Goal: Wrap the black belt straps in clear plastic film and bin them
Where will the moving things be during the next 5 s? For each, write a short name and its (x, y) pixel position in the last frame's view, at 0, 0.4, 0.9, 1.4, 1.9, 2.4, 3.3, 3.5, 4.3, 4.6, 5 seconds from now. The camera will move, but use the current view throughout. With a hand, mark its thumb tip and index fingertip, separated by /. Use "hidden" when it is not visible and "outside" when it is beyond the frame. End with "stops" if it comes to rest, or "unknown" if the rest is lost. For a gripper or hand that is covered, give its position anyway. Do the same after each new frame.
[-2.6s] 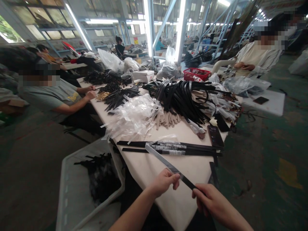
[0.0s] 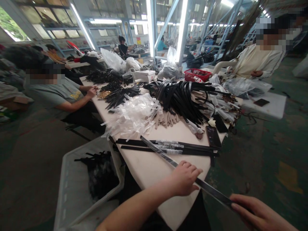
black belt strap in clear sleeve: (198, 182) (183, 172) (165, 164) (165, 162) (166, 164) (165, 163) (159, 157) (157, 164) (148, 145) (159, 148) (162, 148)
left hand: (201, 193)/(204, 176) (176, 169)/(176, 171) (178, 167)/(178, 166) (177, 167)/(178, 166) (169, 163)/(168, 164) (171, 168)/(171, 165) (126, 163)/(125, 169) (123, 163)/(120, 171) (105, 143)/(104, 148) (149, 144)/(148, 136) (178, 148)/(179, 148)
right hand: (233, 212)/(235, 217) (207, 182)/(214, 192) (185, 170)/(186, 177) (200, 170)/(202, 176) (184, 171)/(186, 177) (180, 169)/(181, 175) (194, 154)/(196, 156) (138, 174)/(138, 159) (187, 152)/(188, 152) (189, 151)/(191, 151) (200, 149)/(197, 147)

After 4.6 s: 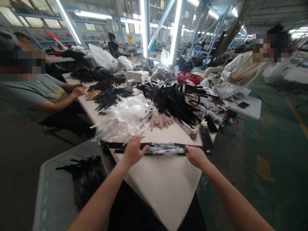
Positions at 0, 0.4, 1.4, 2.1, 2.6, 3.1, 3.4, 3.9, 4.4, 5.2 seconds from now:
black belt strap: hidden hidden hidden hidden (184, 156) (184, 169) (182, 171) (180, 173) (177, 172) (183, 168)
clear plastic sleeve: hidden hidden hidden hidden (157, 141) (170, 152) (169, 155) (170, 155) (165, 157) (172, 160)
left hand: (147, 147)/(145, 139) (175, 150)/(176, 150) (157, 150)/(158, 141) (140, 132)/(141, 133) (157, 144)/(160, 143) (166, 159)/(170, 153) (165, 160)/(167, 161) (168, 159)/(167, 163) (166, 161)/(165, 165) (144, 164)/(144, 162)
right hand: (186, 152)/(187, 152) (196, 149)/(193, 147) (181, 125)/(183, 122) (178, 122)/(177, 118) (197, 152)/(194, 152) (175, 153)/(174, 154) (177, 153)/(176, 153) (172, 158)/(172, 156) (168, 161)/(168, 157) (200, 145)/(199, 146)

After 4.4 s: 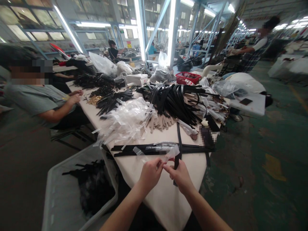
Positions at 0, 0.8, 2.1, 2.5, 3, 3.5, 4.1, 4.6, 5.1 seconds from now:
black belt strap: (176, 175) (182, 170) (184, 176) (181, 175) (184, 181) (183, 180) (182, 177) (179, 180) (179, 185)
clear plastic sleeve: (164, 159) (171, 162) (163, 144) (162, 151) (158, 152) (157, 152) (158, 149) (153, 150) (154, 153)
left hand: (165, 163)/(164, 168) (143, 167)/(143, 165) (129, 127)/(126, 120) (178, 167)/(180, 170) (171, 158)/(171, 161) (169, 157)/(171, 161) (173, 163)/(173, 172) (164, 164)/(166, 175) (164, 169)/(167, 182)
right hand: (166, 164)/(167, 159) (198, 146)/(198, 147) (185, 159)/(184, 161) (179, 165)/(178, 170) (180, 169)/(179, 176) (176, 168)/(174, 176) (172, 169)/(171, 177) (170, 173)/(171, 184) (178, 186)/(180, 196)

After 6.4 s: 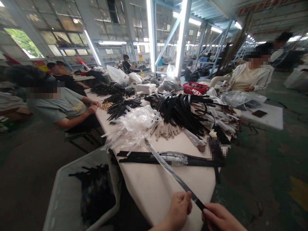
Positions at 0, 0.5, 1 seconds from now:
black belt strap: (198, 203) (207, 205) (214, 201)
clear plastic sleeve: (166, 166) (174, 171) (185, 178)
left hand: (189, 192)/(191, 213) (208, 205)/(206, 225) (209, 200)/(209, 195)

